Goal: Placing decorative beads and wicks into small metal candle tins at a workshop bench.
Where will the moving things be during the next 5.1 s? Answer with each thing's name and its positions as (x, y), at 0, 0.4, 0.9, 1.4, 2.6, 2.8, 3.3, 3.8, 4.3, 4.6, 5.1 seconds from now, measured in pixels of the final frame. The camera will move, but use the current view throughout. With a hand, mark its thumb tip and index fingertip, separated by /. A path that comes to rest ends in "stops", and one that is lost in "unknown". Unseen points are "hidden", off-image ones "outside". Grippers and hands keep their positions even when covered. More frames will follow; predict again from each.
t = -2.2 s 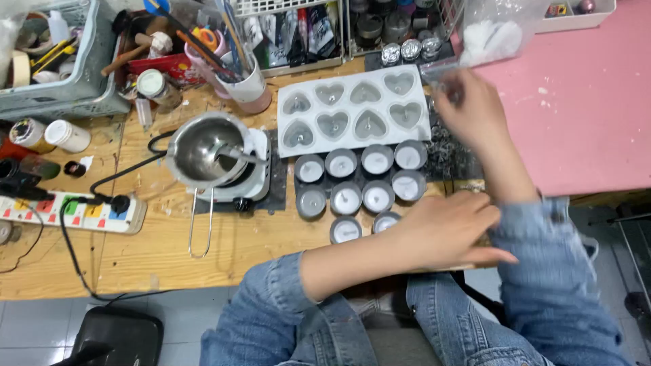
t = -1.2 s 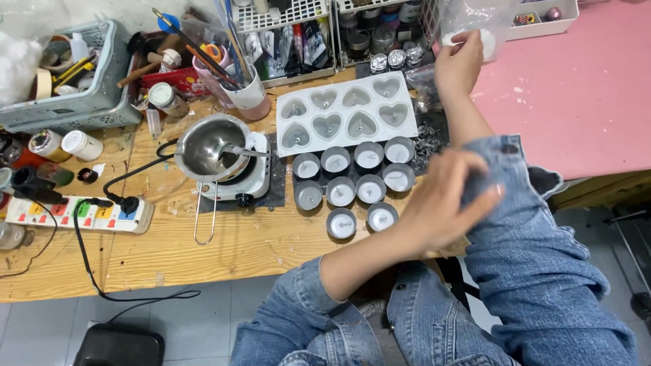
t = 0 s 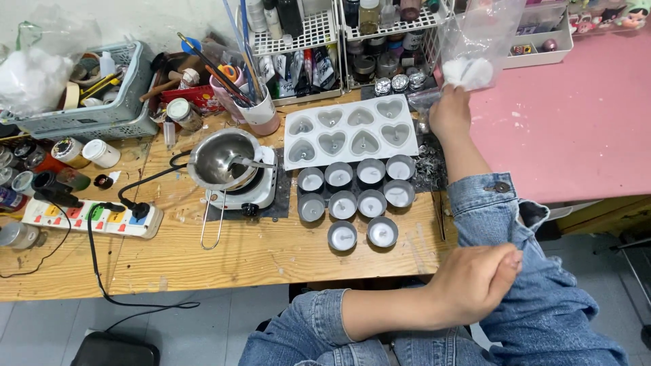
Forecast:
small zip bag of beads: (423, 104) (428, 113) (437, 98) (362, 129) (371, 169) (375, 170) (385, 168) (381, 150) (363, 144) (361, 151) (361, 151)
left hand: (519, 262)/(509, 269) (509, 276)/(511, 281) (387, 162)/(384, 159) (369, 153)/(372, 143) (385, 184)/(370, 185) (383, 182)/(372, 185) (386, 190)/(378, 195) (390, 197)/(375, 146) (378, 189)/(367, 141) (374, 185)/(368, 152) (372, 176)/(366, 159)
right hand: (436, 103)/(447, 89) (428, 116)/(447, 112) (454, 107)/(457, 111) (387, 164)/(400, 141) (383, 200)/(381, 199) (389, 191)/(391, 202) (409, 180)/(411, 191) (432, 167)/(439, 181) (420, 168)/(408, 160) (411, 178)/(399, 162) (408, 178)/(392, 165)

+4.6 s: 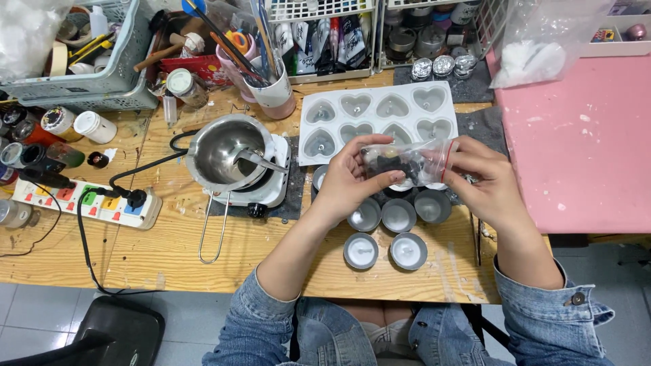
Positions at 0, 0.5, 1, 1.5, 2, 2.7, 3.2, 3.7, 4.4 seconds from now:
small zip bag of beads: (405, 165) (405, 164) (399, 163) (402, 167) (401, 162) (392, 148) (368, 129) stops
dark green bead: hidden hidden hidden hidden hidden (429, 151) (462, 134) (445, 156) (424, 163)
left hand: (396, 179)/(391, 140) (393, 168)/(388, 147) (389, 161)/(380, 142) (395, 166)/(385, 145) (390, 161)/(382, 143) (377, 149)/(371, 135) (355, 135)/(346, 121) (343, 130)/(335, 120) (344, 131)/(337, 121)
right hand: (439, 173)/(427, 153) (436, 173)/(419, 157) (429, 185)/(409, 160) (423, 179)/(418, 166) (434, 166)/(441, 157) (442, 153)/(443, 153) (476, 138)/(480, 136) (449, 158)/(454, 149) (434, 162)/(439, 159)

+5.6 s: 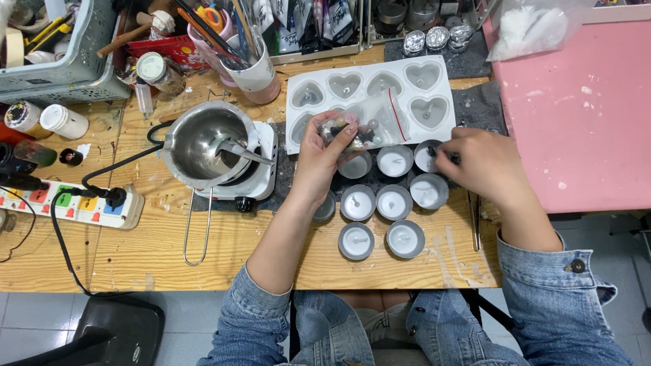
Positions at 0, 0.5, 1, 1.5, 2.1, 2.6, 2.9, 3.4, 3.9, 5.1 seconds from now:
small zip bag of beads: (364, 124) (390, 151) (393, 158) (356, 118) (359, 120) (361, 121) (362, 123) (362, 120) (386, 148) (346, 119)
small gray round bead: hidden hidden hidden (393, 157) (386, 159) (381, 161) stops
left hand: (350, 127)/(340, 116) (373, 145)/(367, 131) (382, 153)/(374, 135) (336, 120)/(328, 111) (339, 123)/(333, 113) (342, 124)/(334, 113) (344, 124)/(336, 113) (345, 125)/(337, 113) (361, 137)/(366, 128) (323, 121)/(324, 116)
right hand: (440, 158)/(446, 156) (434, 153)/(431, 142) (420, 165)/(413, 152) (398, 161)/(397, 152) (390, 162)/(391, 154) (390, 163)/(391, 156) (388, 164)/(388, 158) (394, 154)/(393, 148) (421, 148)/(412, 131) (436, 155)/(433, 145)

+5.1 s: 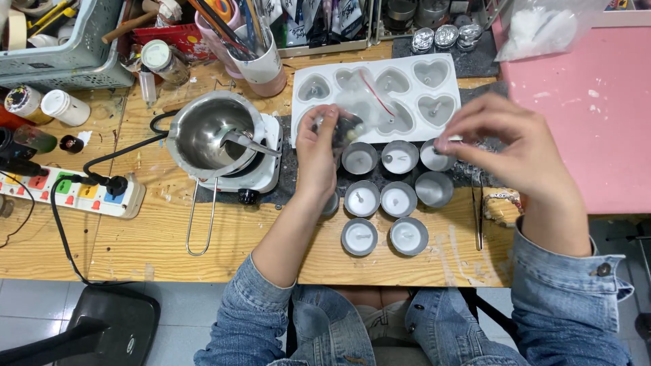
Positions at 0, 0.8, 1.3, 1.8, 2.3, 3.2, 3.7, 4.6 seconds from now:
small zip bag of beads: (356, 112) (363, 117) (364, 117) (355, 104) (365, 146) (380, 155) (384, 158) (386, 138)
metal tweezers: (478, 217) (478, 217) (478, 217) (478, 217) (485, 203) (456, 177) (465, 165) (534, 137)
pink bead: (454, 139) hidden hidden (400, 192) stops
left hand: (334, 112)/(334, 108) (337, 113)/(339, 108) (338, 113)/(341, 110) (334, 115)/(331, 106) (340, 142)/(337, 135) (361, 150)/(355, 142) (363, 154)/(358, 145) (373, 151)/(362, 125)
right hand: (449, 149)/(446, 139) (407, 197)/(403, 196) (406, 195)/(405, 194) (490, 167)/(499, 166) (477, 217)/(494, 219) (451, 182)/(462, 169) (463, 166)/(476, 156) (526, 137)/(535, 143)

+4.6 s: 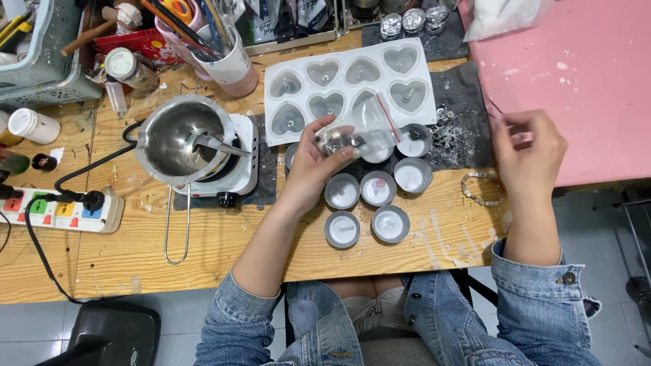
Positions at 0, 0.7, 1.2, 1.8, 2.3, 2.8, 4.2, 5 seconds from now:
small zip bag of beads: (358, 132) (360, 152) (361, 152) (350, 140) (342, 130) (343, 134) (344, 133) (349, 135)
metal tweezers: (506, 119) (476, 122) (455, 125) (455, 125) (455, 125) (455, 125) (455, 125) (464, 134)
black bow-shaped bead: hidden hidden hidden (386, 135) (418, 125) (403, 169) (401, 165) (407, 164)
left hand: (346, 147)/(333, 120) (350, 165)/(340, 128) (354, 166)/(338, 128) (340, 154)/(324, 121) (329, 146)/(312, 120) (332, 147)/(316, 121) (333, 146)/(318, 121) (337, 149)/(322, 122)
right hand: (499, 119)/(508, 125) (401, 159)/(393, 142) (376, 163)/(369, 152) (401, 144)/(397, 128) (436, 138)/(428, 114) (423, 179)/(418, 169) (418, 181)/(415, 174) (466, 159)/(478, 154)

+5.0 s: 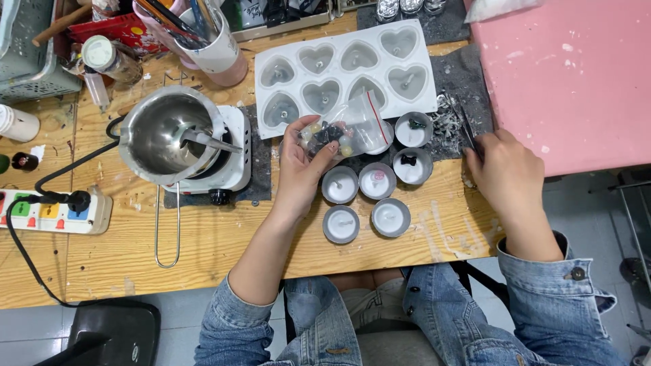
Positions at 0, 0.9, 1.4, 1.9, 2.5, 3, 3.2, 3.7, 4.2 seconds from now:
small zip bag of beads: (346, 130) (356, 147) (359, 151) (360, 151) (361, 153) (355, 146) (361, 153) (344, 150) (348, 153)
metal tweezers: (466, 126) (508, 124) (441, 179) (450, 159) (493, 148) (477, 134) (475, 136) (469, 139) (469, 139)
left hand: (334, 145)/(317, 116) (347, 160)/(333, 131) (354, 164)/(340, 134) (357, 166)/(342, 135) (356, 166)/(342, 135) (346, 160)/(331, 130) (349, 164)/(335, 130) (343, 165)/(326, 135) (344, 164)/(330, 139)
right hand: (468, 152)/(481, 147) (507, 113)/(508, 116) (431, 187)/(442, 178) (448, 157)/(455, 154) (485, 138)/(495, 136) (466, 149)/(472, 139) (431, 154)/(427, 141) (388, 151)/(383, 136) (389, 158)/(390, 132)

